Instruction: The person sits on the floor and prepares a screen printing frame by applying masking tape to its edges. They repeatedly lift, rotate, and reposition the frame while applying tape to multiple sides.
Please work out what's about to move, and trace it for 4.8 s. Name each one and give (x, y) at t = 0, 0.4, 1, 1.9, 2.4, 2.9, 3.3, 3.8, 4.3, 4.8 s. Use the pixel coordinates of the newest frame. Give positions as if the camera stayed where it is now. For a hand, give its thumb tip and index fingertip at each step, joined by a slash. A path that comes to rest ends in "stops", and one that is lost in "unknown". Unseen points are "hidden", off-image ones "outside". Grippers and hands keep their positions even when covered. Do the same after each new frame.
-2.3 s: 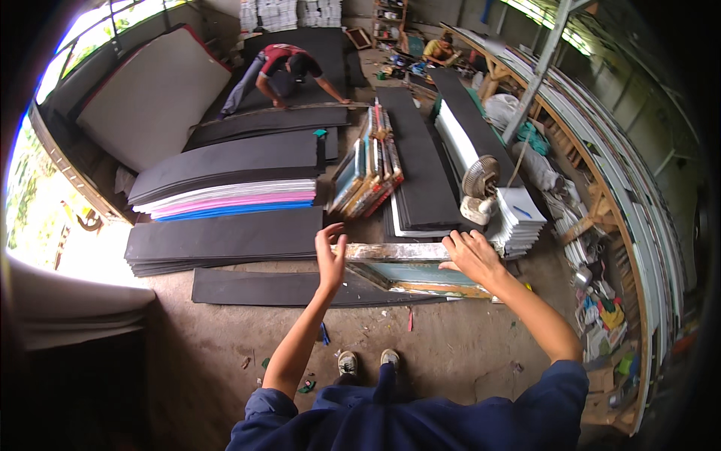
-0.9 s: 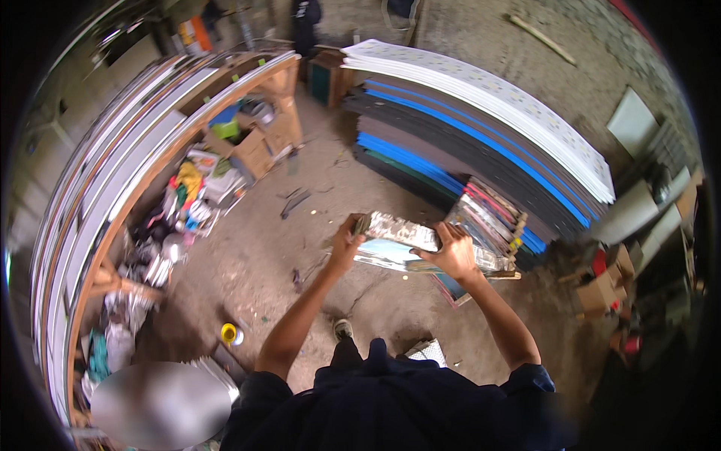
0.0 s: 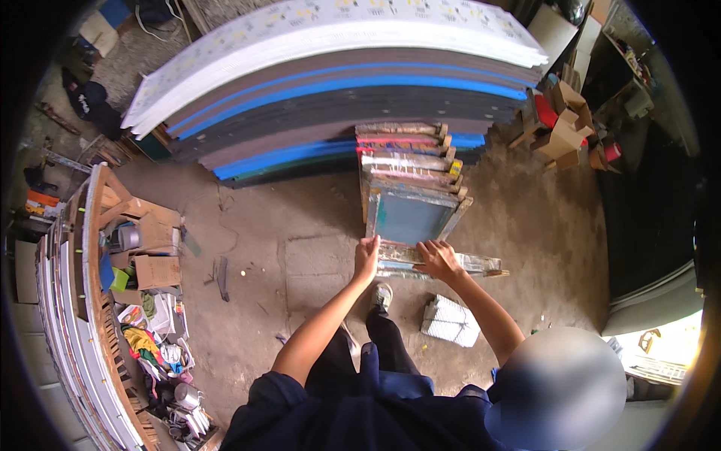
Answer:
white-stained wooden screen printing frame: (419, 263) (407, 263) (407, 239) (405, 226) (405, 226) hidden hidden hidden hidden hidden
left hand: (378, 236)/(376, 241) (375, 234)/(372, 238) (373, 214)/(366, 210) (427, 361)/(432, 352) (476, 413)/(481, 410) (521, 418)/(520, 418) outside outside outside outside
right hand: (417, 268)/(421, 247) (407, 260)/(406, 244) (419, 225)/(420, 213) outside outside outside outside outside outside outside

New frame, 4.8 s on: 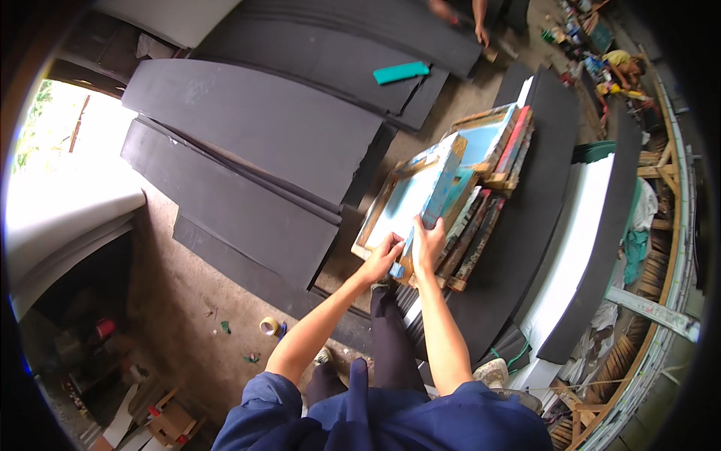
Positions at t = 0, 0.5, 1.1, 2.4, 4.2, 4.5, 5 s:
blue-stained wooden screen printing frame with light blue mesh: (408, 201) (419, 365) outside outside (335, 323) stops
left hand: (401, 245)/(404, 247) (374, 418)/(387, 407) (245, 433)/(246, 398) (178, 416)/(184, 391) (301, 322)/(296, 313) (305, 324)/(299, 315) (275, 323)/(272, 316)
right hand: (416, 217)/(428, 222) (416, 439)/(443, 425) outside outside (366, 336)/(377, 333) (370, 336)/(381, 332) (338, 324)/(338, 320)

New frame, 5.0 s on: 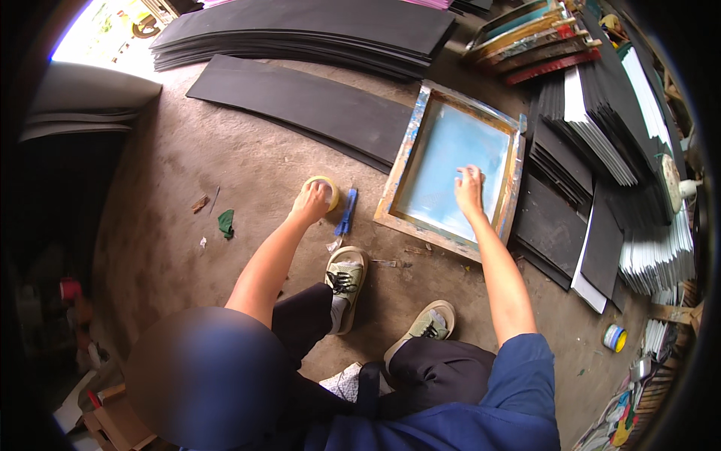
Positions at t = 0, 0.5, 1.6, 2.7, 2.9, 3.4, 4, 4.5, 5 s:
roll of clear yellowish tape: (321, 193) (318, 190) (567, 333) (487, 305) (495, 301) (509, 285) (472, 276) (463, 288) (462, 289)
left hand: (328, 203)/(326, 186) (320, 207)/(325, 197) (469, 228)/(534, 189) (478, 264)/(478, 258) (475, 244)/(486, 235) (475, 259)/(487, 245) (472, 230)/(470, 224) (438, 187)/(435, 151) (470, 236)/(470, 221)
right hand: (457, 181)/(458, 171) (378, 184)/(373, 178) (554, 218)/(582, 200) (507, 257)/(512, 235) (509, 257)/(514, 234) (518, 247)/(526, 226) (467, 265)/(495, 206) (487, 233)/(488, 226) (495, 241)/(493, 234)

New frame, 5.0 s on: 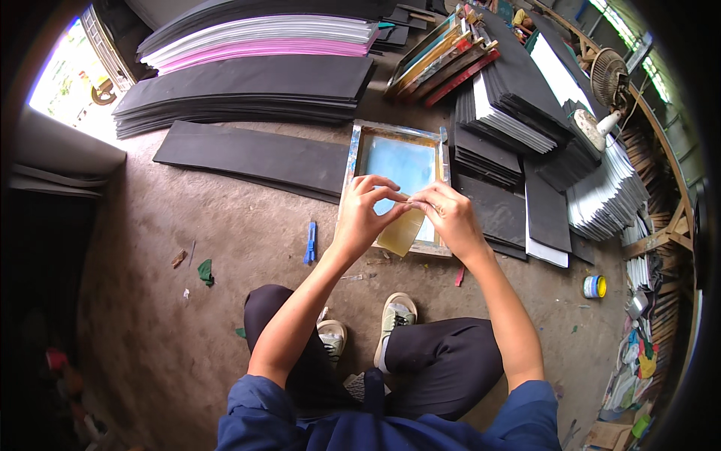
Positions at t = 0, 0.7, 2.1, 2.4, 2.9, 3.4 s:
roll of clear yellowish tape: (400, 230) (414, 212) (324, 222) (305, 211) (309, 233) (312, 229)
left hand: (404, 209)/(401, 199) (419, 230)/(407, 213) (337, 210)/(320, 216) (318, 199)/(300, 204) (319, 221)/(303, 225) (324, 219)/(307, 223)
right hand: (420, 205)/(418, 200) (435, 189)/(435, 185) (509, 189)/(507, 187) (464, 216)/(483, 204) (441, 254)/(458, 251) (443, 255)/(456, 252)

